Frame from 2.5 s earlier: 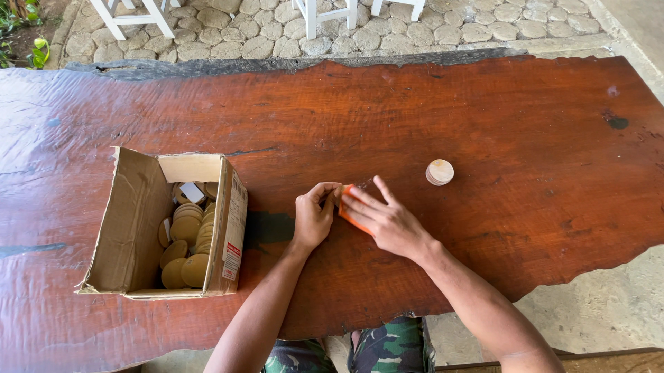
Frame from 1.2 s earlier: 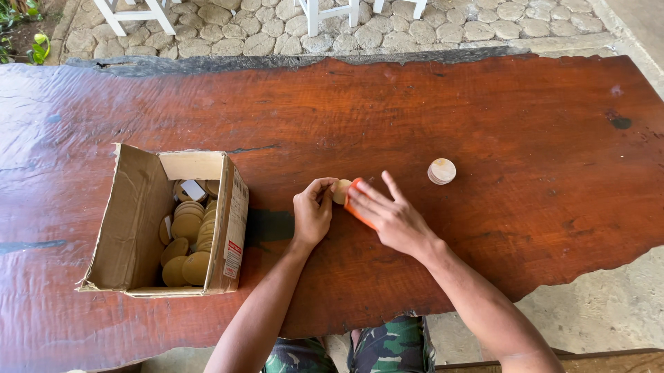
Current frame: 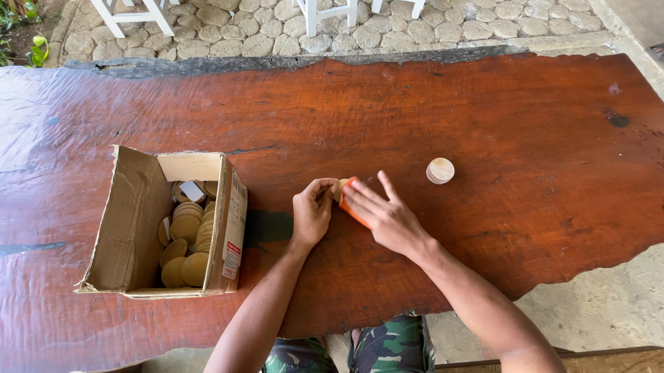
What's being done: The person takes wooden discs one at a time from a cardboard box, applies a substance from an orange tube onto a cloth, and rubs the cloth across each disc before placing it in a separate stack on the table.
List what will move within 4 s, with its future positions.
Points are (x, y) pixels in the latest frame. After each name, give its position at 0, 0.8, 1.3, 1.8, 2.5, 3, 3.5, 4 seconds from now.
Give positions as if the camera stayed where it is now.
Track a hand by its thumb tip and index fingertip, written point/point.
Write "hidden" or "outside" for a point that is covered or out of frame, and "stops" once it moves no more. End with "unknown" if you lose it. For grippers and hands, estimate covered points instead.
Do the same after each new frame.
right hand: (364, 213)/(343, 208) (372, 204)/(349, 190) (368, 214)/(341, 206) (373, 210)/(346, 198) (370, 209)/(346, 190) (362, 217)/(339, 195) (347, 217)/(344, 190) (346, 220)/(340, 191)

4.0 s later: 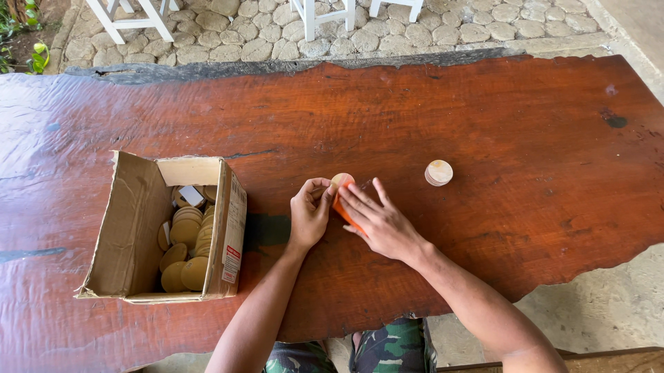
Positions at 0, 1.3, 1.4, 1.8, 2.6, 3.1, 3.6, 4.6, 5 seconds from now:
right hand: (344, 223)/(339, 194) (347, 218)/(346, 190) (345, 222)/(341, 193) (343, 232)/(335, 203) (345, 230)/(337, 203) (349, 220)/(345, 192) (343, 236)/(336, 212) stops

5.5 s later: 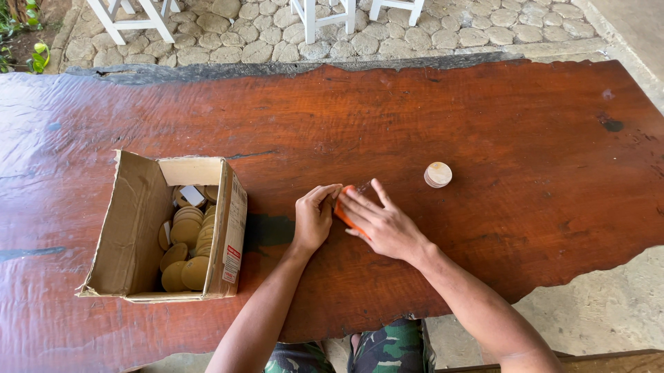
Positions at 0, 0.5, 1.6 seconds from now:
round wooden disc: (341, 195) (339, 188) (364, 203)
orange rubbing cloth: (349, 210) (365, 193) (372, 226)
left hand: (333, 194)/(343, 187) (326, 185)/(330, 178) (347, 197)/(349, 187)
right hand: (345, 229)/(341, 202) (360, 204)/(362, 184) (354, 214)/(364, 186)

